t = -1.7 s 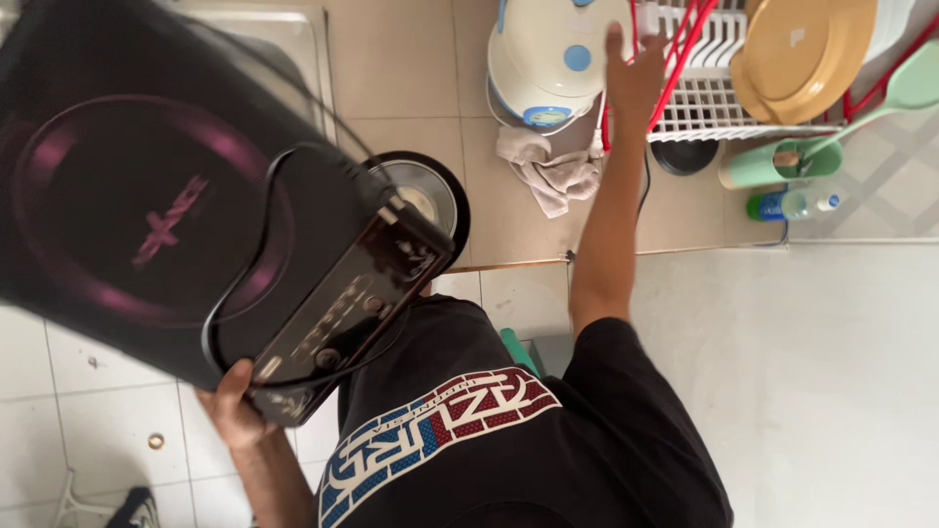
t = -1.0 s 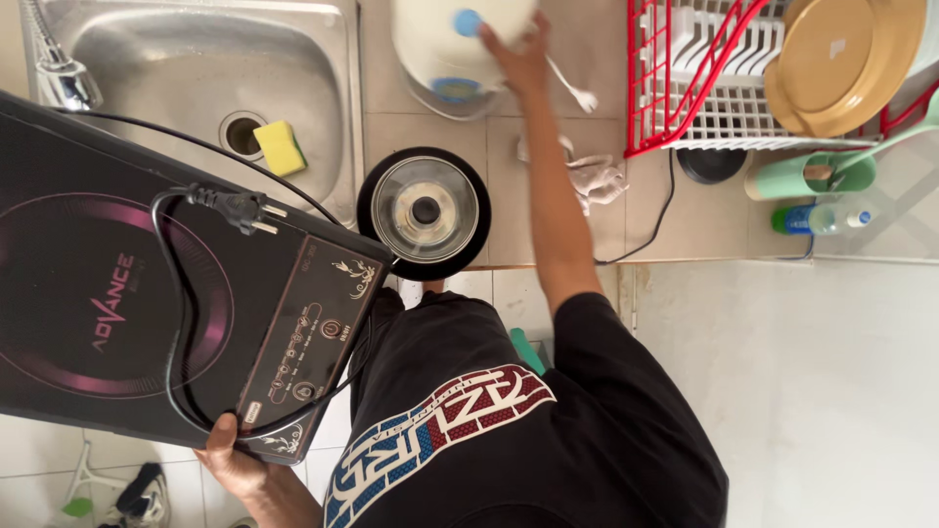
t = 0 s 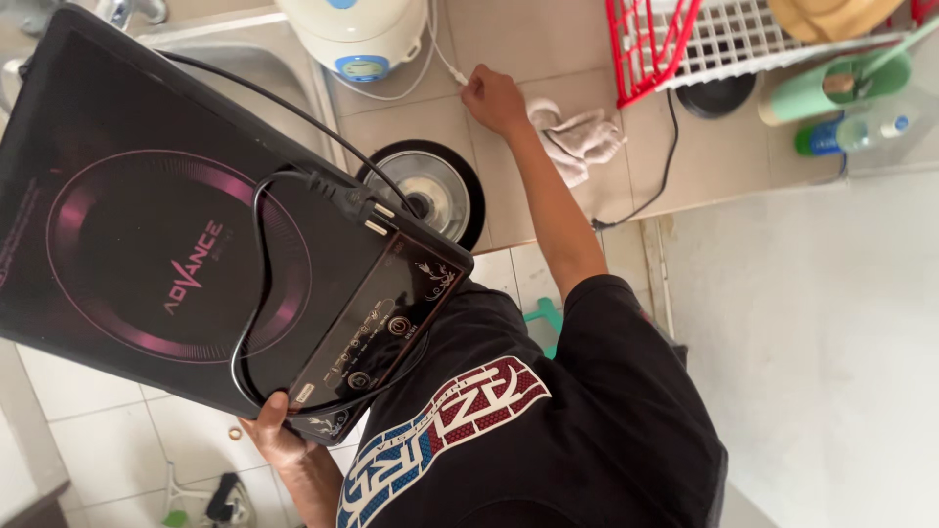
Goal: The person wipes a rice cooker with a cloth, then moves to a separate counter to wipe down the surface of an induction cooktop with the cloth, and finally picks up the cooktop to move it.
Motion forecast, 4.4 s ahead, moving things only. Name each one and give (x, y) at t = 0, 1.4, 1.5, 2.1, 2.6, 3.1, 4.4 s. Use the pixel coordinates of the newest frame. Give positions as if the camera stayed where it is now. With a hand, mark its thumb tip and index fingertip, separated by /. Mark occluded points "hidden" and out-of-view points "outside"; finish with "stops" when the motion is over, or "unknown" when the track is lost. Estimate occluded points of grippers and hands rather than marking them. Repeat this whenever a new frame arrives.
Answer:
black induction cooktop: (213, 249) (564, 105) (572, 91) (565, 30) (551, 22) (558, 36) (558, 36)
beige cleaning cloth: (575, 141) (575, 141) (575, 141) (575, 141) (575, 141) (575, 141) (658, 141)
left hand: (277, 394)/(277, 384) (505, 164)/(497, 160) (510, 145)/(506, 156) (508, 93)/(505, 100) (499, 82)/(470, 59) (561, 131)/(567, 114) (540, 216)/(541, 208)
right hand: (471, 90)/(478, 84) (669, 184)/(671, 148) (664, 163)/(675, 132) (644, 95)/(648, 76) (626, 90)/(624, 92) (613, 43)/(632, 24) (707, 127)/(710, 128)

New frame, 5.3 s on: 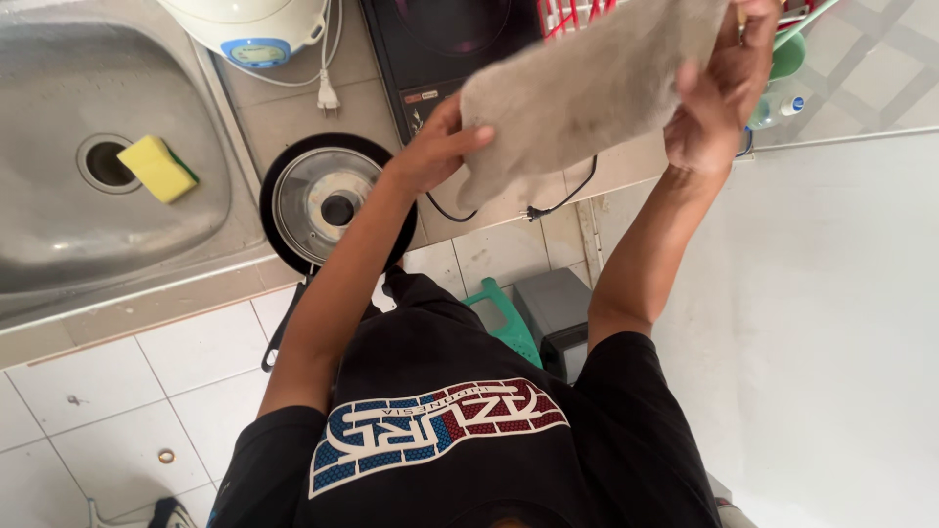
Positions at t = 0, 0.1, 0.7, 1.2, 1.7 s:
beige cleaning cloth: (587, 91) (554, 96) (504, 118) (493, 152) (509, 156)
left hand: (485, 137)/(496, 91) (469, 134)/(484, 84) (406, 140)/(403, 103) (371, 145)/(349, 82) (371, 133)/(347, 99)
right hand: (671, 55)/(704, 16) (620, 81)/(640, 36) (640, 109)/(623, 114) (648, 142)/(661, 117) (662, 142)/(682, 127)

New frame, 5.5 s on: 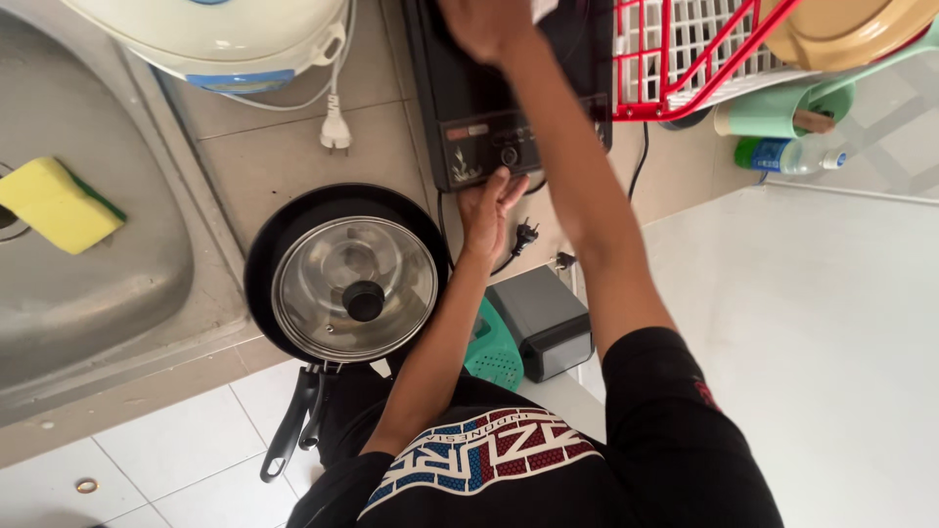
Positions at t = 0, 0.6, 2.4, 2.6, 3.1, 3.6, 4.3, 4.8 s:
beige cleaning cloth: hidden hidden (509, 59) (482, 137) (615, 121) outside (583, 199) (571, 159)
left hand: (506, 174)/(506, 164) (499, 164)/(508, 160) (514, 180)/(516, 179) (514, 182)/(507, 174) (473, 186)/(483, 175) (481, 182)/(519, 172) (480, 184)/(520, 169) (461, 203)/(471, 182)

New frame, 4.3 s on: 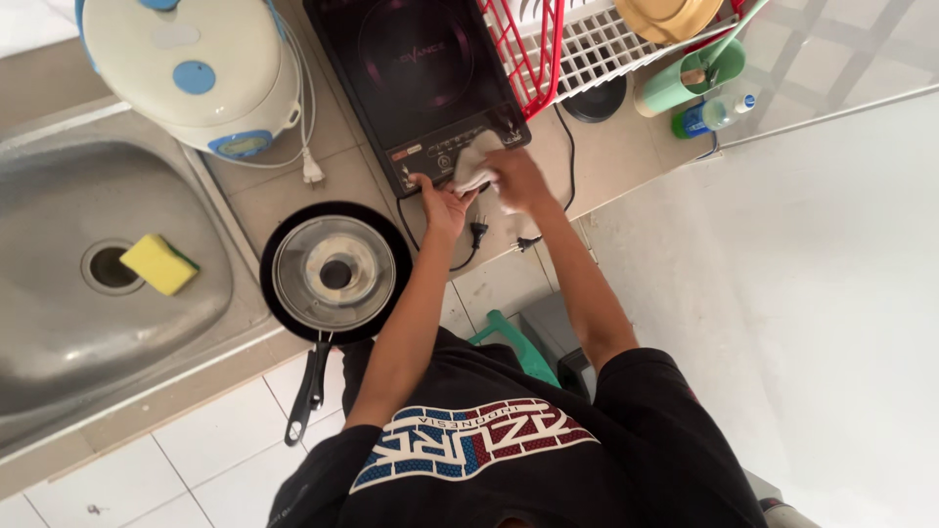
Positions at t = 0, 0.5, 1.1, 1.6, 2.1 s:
beige cleaning cloth: (478, 161) (460, 135) (476, 189) (441, 128) (468, 221)
left hand: (407, 173)/(448, 163) (393, 187)/(412, 180) (447, 213)/(466, 203) (407, 175)/(445, 168) (465, 208)/(444, 196)
right hand: (493, 171)/(481, 166) (460, 167)/(456, 130) (485, 172)/(489, 152) (442, 159)/(427, 131) (476, 205)/(471, 208)

